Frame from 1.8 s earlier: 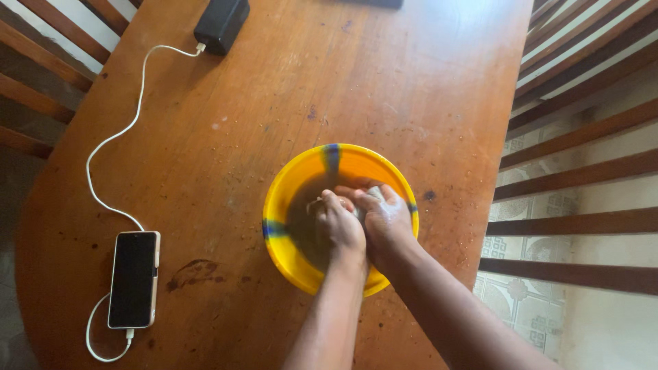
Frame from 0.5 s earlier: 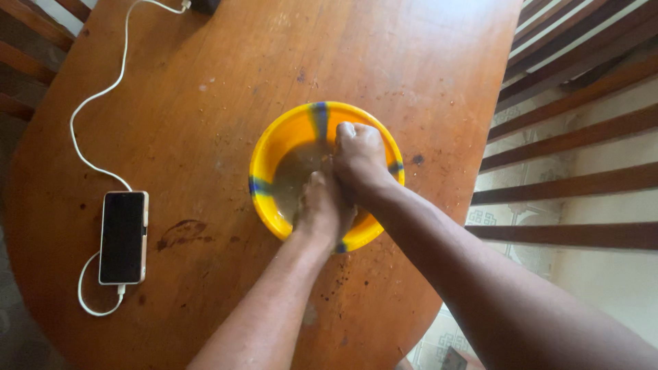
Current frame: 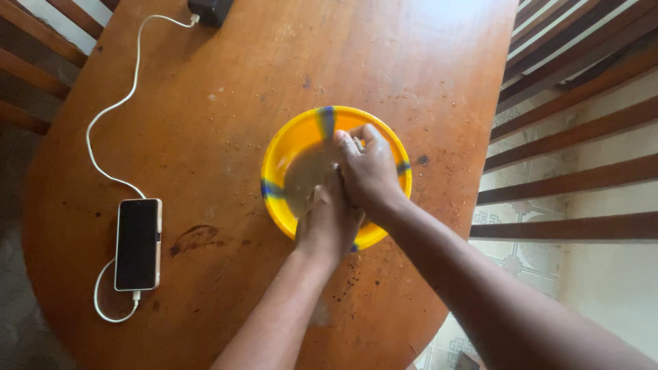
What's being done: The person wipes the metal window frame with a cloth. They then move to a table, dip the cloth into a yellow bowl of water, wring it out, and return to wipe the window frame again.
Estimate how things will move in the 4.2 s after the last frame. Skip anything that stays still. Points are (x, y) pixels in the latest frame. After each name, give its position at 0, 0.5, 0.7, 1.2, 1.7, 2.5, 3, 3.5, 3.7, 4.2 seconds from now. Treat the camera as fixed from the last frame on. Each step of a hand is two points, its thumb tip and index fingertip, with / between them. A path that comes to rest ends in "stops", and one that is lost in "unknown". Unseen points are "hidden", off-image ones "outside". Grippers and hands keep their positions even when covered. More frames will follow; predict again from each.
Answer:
grey-brown cloth: (347, 185) (323, 198) (335, 179) (340, 187) (343, 169) (364, 181) (364, 193) (360, 185) (357, 173) (403, 244)
left hand: (359, 201)/(345, 175) (335, 220)/(322, 189) (262, 213)/(237, 191) (175, 227)/(125, 220) (350, 175)/(332, 164) (357, 162)/(347, 137) (388, 213)/(388, 210) (382, 202)/(381, 184) (376, 207)/(369, 176) (402, 219)/(383, 189)
right hand: (341, 135)/(344, 145) (322, 172)/(323, 156) (326, 183)/(324, 147) (325, 187)/(330, 164) (358, 121)/(343, 123) (363, 132)/(366, 120) (366, 113)/(361, 144) (364, 118)/(360, 127) (385, 152)/(379, 141) (449, 223)/(452, 197)

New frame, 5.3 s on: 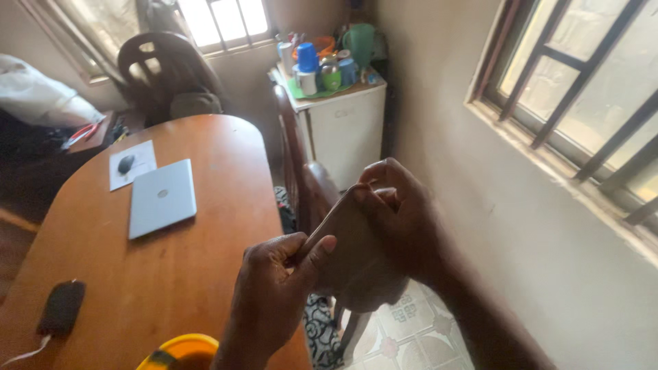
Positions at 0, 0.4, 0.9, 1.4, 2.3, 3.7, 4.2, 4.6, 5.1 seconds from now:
grey-brown cloth: (357, 252) (430, 230) (503, 144) (512, 99) (611, 7) outside hidden hidden hidden
left hand: (328, 243)/(323, 263) (399, 187)/(415, 200) (487, 138)/(480, 124) (494, 95)/(495, 72) outside (646, 108)/outside (649, 111)/outside (657, 127)/outside outside
right hand: (363, 190)/(364, 182) (495, 206)/(437, 192) (537, 138)/(532, 120) (532, 103)/(536, 83) outside outside outside outside outside

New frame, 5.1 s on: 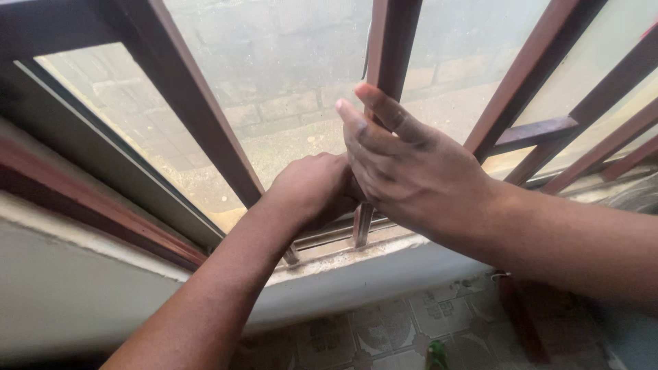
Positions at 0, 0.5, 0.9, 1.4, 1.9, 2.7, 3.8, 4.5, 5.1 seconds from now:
grey-brown cloth: hidden hidden hidden (328, 220) (309, 224) (349, 236) (318, 219) (178, 286) (243, 263)
left hand: (353, 199)/(345, 192) (361, 212)/(353, 207) (330, 223)/(320, 213) (312, 235)/(313, 215) (307, 227)/(296, 220) (345, 234)/(339, 227) (319, 223)/(304, 223) (184, 284)/(112, 265) (241, 259)/(229, 240)
right hand: (381, 148)/(383, 142) (368, 176)/(401, 175) (372, 207)/(362, 199) (368, 203)/(375, 210) (345, 201)/(361, 208) (357, 224)/(357, 212) (351, 225)/(357, 212) (330, 263)/(359, 265) (300, 266)/(298, 260)

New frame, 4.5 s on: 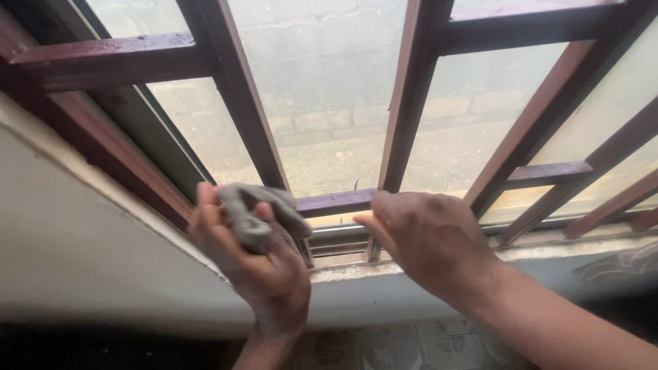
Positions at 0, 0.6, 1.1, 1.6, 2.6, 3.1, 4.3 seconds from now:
grey-brown cloth: (257, 214) (294, 220) (301, 240) (300, 216) (298, 238) stops
left hand: (262, 213)/(216, 191) (295, 213)/(282, 203) (292, 230)/(286, 221) (280, 203)/(293, 199) (313, 222)/(307, 226) (317, 230)/(300, 220) (296, 226)/(263, 199)
right hand: (366, 224)/(390, 231) (338, 230)/(337, 225) (336, 232)/(334, 230) (345, 223)/(342, 227) (335, 223)/(335, 222) (341, 230)/(339, 231) (334, 229)/(335, 228)

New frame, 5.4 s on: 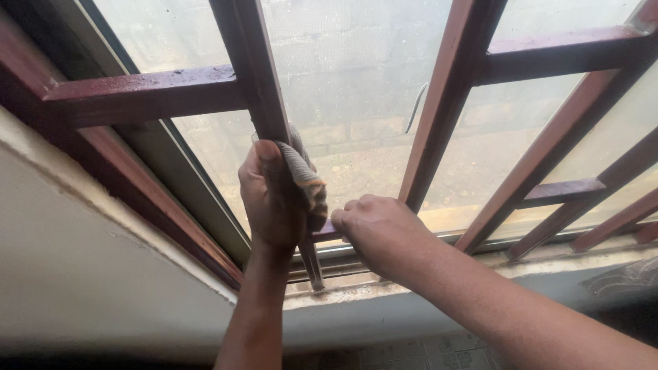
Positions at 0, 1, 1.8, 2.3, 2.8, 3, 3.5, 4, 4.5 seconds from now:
grey-brown cloth: (300, 175) (380, 235) (410, 198) (408, 187) (398, 191) (399, 179) (414, 225) (508, 154) (494, 160)
left hand: (268, 151)/(304, 161) (393, 253)/(352, 217) (395, 183)/(385, 164) (392, 170)/(398, 144) (374, 169)/(369, 141) (355, 165)/(362, 154) (375, 202)/(340, 172) (479, 165)/(452, 147) (437, 170)/(441, 158)
right hand: (350, 232)/(346, 232) (374, 260)/(370, 219) (421, 184)/(398, 182) (408, 178)/(392, 163) (390, 181)/(388, 169) (398, 176)/(394, 167) (429, 215)/(408, 209) (477, 165)/(513, 139) (470, 162)/(506, 139)

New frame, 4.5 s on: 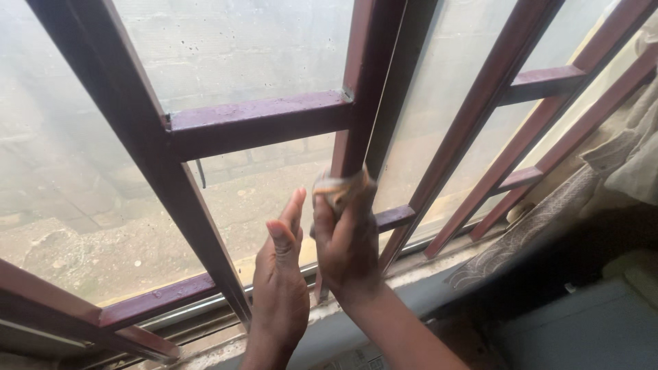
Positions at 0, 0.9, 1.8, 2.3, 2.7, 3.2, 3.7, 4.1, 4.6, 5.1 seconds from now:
grey-brown cloth: (341, 189) (360, 137) (324, 230) (345, 162) (362, 242) (257, 172) (249, 107) (263, 179) (249, 179) (248, 195)
left hand: (275, 220)/(297, 191) (274, 231)/(289, 185) (289, 238)/(296, 199) (274, 246)/(282, 203) (261, 304)/(248, 247) (227, 324)/(115, 270) (209, 288)/(138, 219) (205, 275)/(120, 204) (211, 275)/(128, 201) (199, 286)/(130, 209)
right hand: (320, 195)/(348, 165) (331, 161)/(375, 124) (301, 235)/(327, 213) (323, 175)/(352, 137) (354, 250)/(355, 227) (215, 221)/(231, 168) (205, 161)/(228, 116) (220, 200)/(252, 163) (209, 215)/(212, 175) (220, 228)/(214, 190)

